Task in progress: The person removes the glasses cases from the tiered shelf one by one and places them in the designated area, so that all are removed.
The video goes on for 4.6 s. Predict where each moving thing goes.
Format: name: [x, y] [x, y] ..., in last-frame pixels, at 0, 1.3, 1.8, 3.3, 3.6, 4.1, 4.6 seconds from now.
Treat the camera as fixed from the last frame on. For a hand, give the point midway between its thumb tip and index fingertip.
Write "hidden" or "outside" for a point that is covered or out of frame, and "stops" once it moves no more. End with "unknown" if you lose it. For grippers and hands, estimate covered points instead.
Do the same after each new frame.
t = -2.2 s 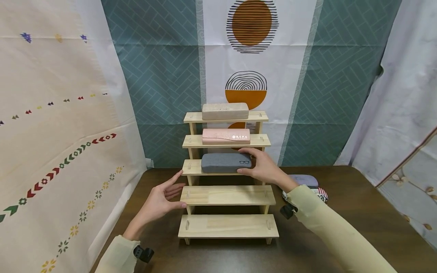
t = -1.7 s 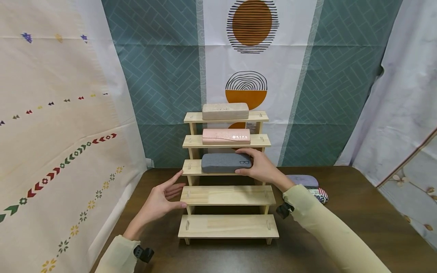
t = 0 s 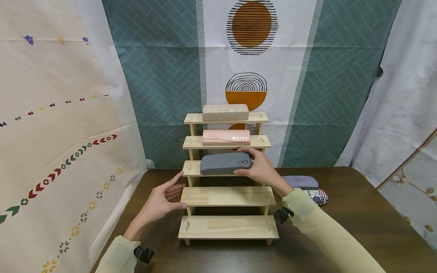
gray glasses case: [225, 163] [235, 168] [248, 173] [308, 188] [319, 195] [321, 206] [320, 213]
right hand: [233, 161] [244, 166] [258, 171] [318, 188] [329, 195] [332, 205] [330, 212]

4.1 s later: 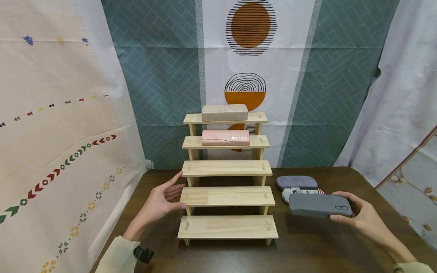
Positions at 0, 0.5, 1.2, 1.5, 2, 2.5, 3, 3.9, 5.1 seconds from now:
right hand: [331, 205] [329, 211] [324, 211] stops

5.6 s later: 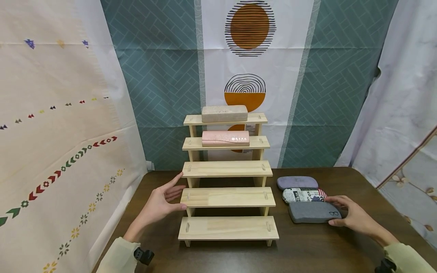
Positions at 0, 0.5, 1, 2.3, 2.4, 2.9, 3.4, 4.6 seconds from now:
gray glasses case: [315, 212] [298, 212] stops
right hand: [325, 212] [321, 205] [303, 197] [260, 154] [257, 150] [241, 139] [234, 138] [234, 140]

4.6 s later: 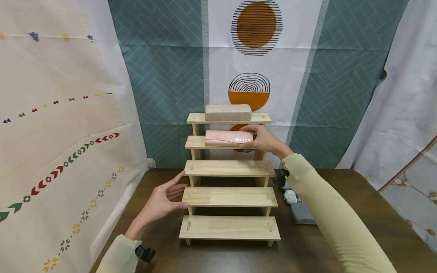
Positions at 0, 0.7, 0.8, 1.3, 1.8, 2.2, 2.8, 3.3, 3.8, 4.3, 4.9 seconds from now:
pink glasses case: [229, 138] [229, 138] [229, 138] [231, 139] [236, 143] [242, 145] [253, 155] [261, 162] [273, 171] [288, 178] [308, 185]
right hand: [237, 139] [237, 137] [237, 137] [241, 139] [246, 142] [253, 146] [264, 154] [273, 162] [285, 171] [300, 179] [321, 187]

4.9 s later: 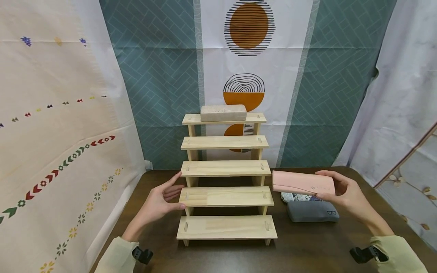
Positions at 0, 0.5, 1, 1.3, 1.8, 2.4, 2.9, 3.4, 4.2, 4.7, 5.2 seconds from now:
pink glasses case: [303, 184] [316, 194] [327, 212] [329, 222] [329, 230] [328, 231] stops
right hand: [316, 185] [330, 196] [339, 212] [341, 220] [341, 226] [339, 228] [338, 229] [336, 230] [335, 231] [341, 231] [341, 231]

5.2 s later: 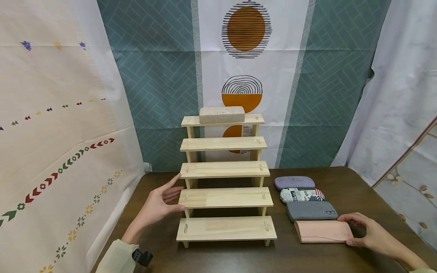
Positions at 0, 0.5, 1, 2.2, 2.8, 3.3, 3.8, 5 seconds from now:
right hand: [340, 230] [340, 230] [339, 231] [340, 230] [340, 230] [340, 228] [327, 205] [275, 154]

